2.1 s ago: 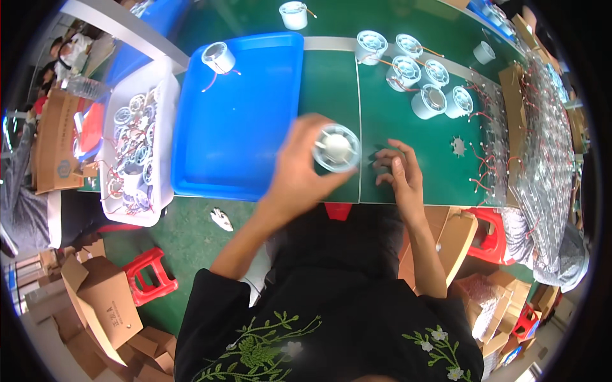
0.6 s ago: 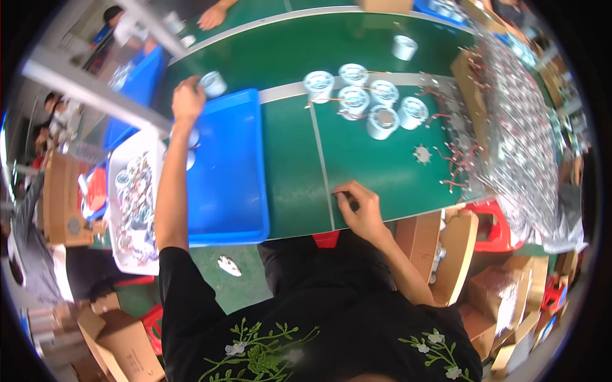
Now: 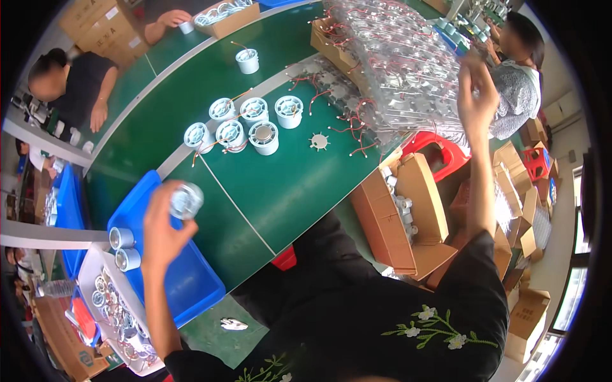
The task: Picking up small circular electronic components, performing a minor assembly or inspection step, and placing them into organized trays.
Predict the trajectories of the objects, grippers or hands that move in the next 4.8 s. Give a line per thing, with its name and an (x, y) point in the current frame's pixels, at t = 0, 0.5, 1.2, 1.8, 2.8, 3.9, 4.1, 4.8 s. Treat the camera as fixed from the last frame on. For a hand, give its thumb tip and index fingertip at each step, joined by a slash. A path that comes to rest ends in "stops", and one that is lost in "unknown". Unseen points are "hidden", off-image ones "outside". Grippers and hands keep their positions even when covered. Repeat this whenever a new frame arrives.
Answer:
pale blue cylindrical housing: (185, 201) (238, 239) (238, 240) (240, 244) (253, 240) (241, 248) (244, 245) (250, 242)
round metal disc with wires: hidden hidden hidden hidden (271, 239) (247, 244) stops
left hand: (184, 219)/(179, 186) (242, 248)/(246, 221) (241, 236)/(240, 225) (243, 237)/(242, 234) (250, 248)/(248, 242) (252, 247)/(257, 241) (246, 245)/(245, 241) (248, 247)/(247, 245)
right hand: (459, 67)/(456, 61) (428, 22)/(436, 18) (430, 32)/(425, 20) outside (287, 251)/(269, 216) (280, 244)/(260, 230) (272, 242)/(255, 230) (273, 239)/(260, 229)

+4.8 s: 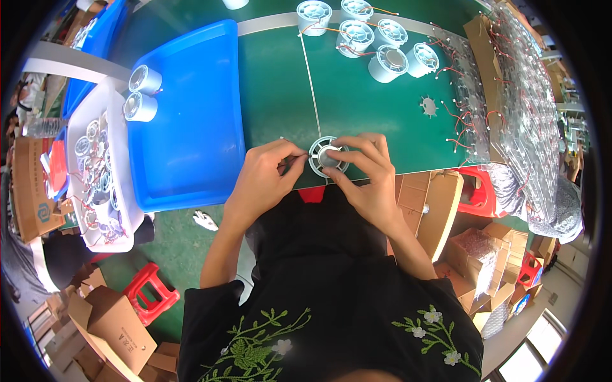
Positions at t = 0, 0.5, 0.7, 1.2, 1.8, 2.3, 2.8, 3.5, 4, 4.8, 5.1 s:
pale blue cylindrical housing: (329, 158) (327, 153) (330, 154) (196, 145) (142, 136) stops
pale blue cylindrical housing: (235, 4) (235, 4) (235, 4) (235, 4) (235, 4) (179, 18) (322, 152) (332, 135) (331, 136) (341, 147) (341, 147)
round metal disc with wires: (330, 158) (327, 153) (328, 154) (189, 146) (132, 136) stops
round metal disc with wires: hidden hidden hidden hidden hidden hidden hidden hidden hidden (416, 144) (397, 157)
left hand: (302, 159)/(302, 156) (331, 163)/(323, 133) (335, 165)/(326, 135) (224, 146)/(187, 117) (190, 54)/(171, 33) (182, 20)/(166, 9) (270, 159)/(312, 149) (319, 148)/(315, 126) (309, 146)/(305, 141) (307, 154)/(305, 135) (375, 187)/(376, 169)
right hand: (335, 166)/(333, 149) (334, 153)/(329, 138) (338, 154)/(337, 141) (338, 127)/(332, 123) (341, 128)/(333, 120) (326, 131)/(322, 122) (536, 111)/(532, 97) unknown

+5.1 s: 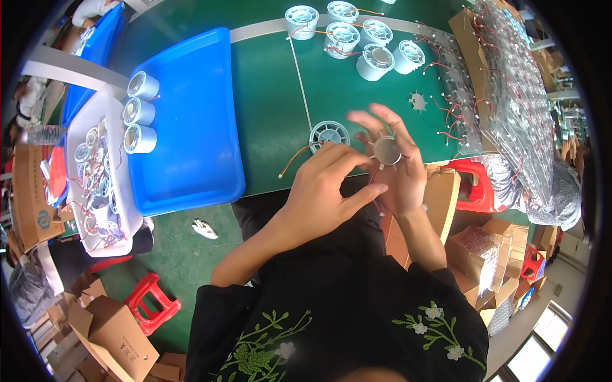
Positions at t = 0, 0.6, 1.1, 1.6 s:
round metal disc with wires: (386, 150) (347, 130) (340, 130) (332, 141)
left hand: (368, 182)/(367, 163) (331, 135)/(331, 139) (314, 139)/(312, 138) (304, 148)/(301, 150)
right hand: (404, 135)/(367, 104) (347, 149)/(343, 110) (338, 146)/(333, 115) (333, 153)/(324, 129)

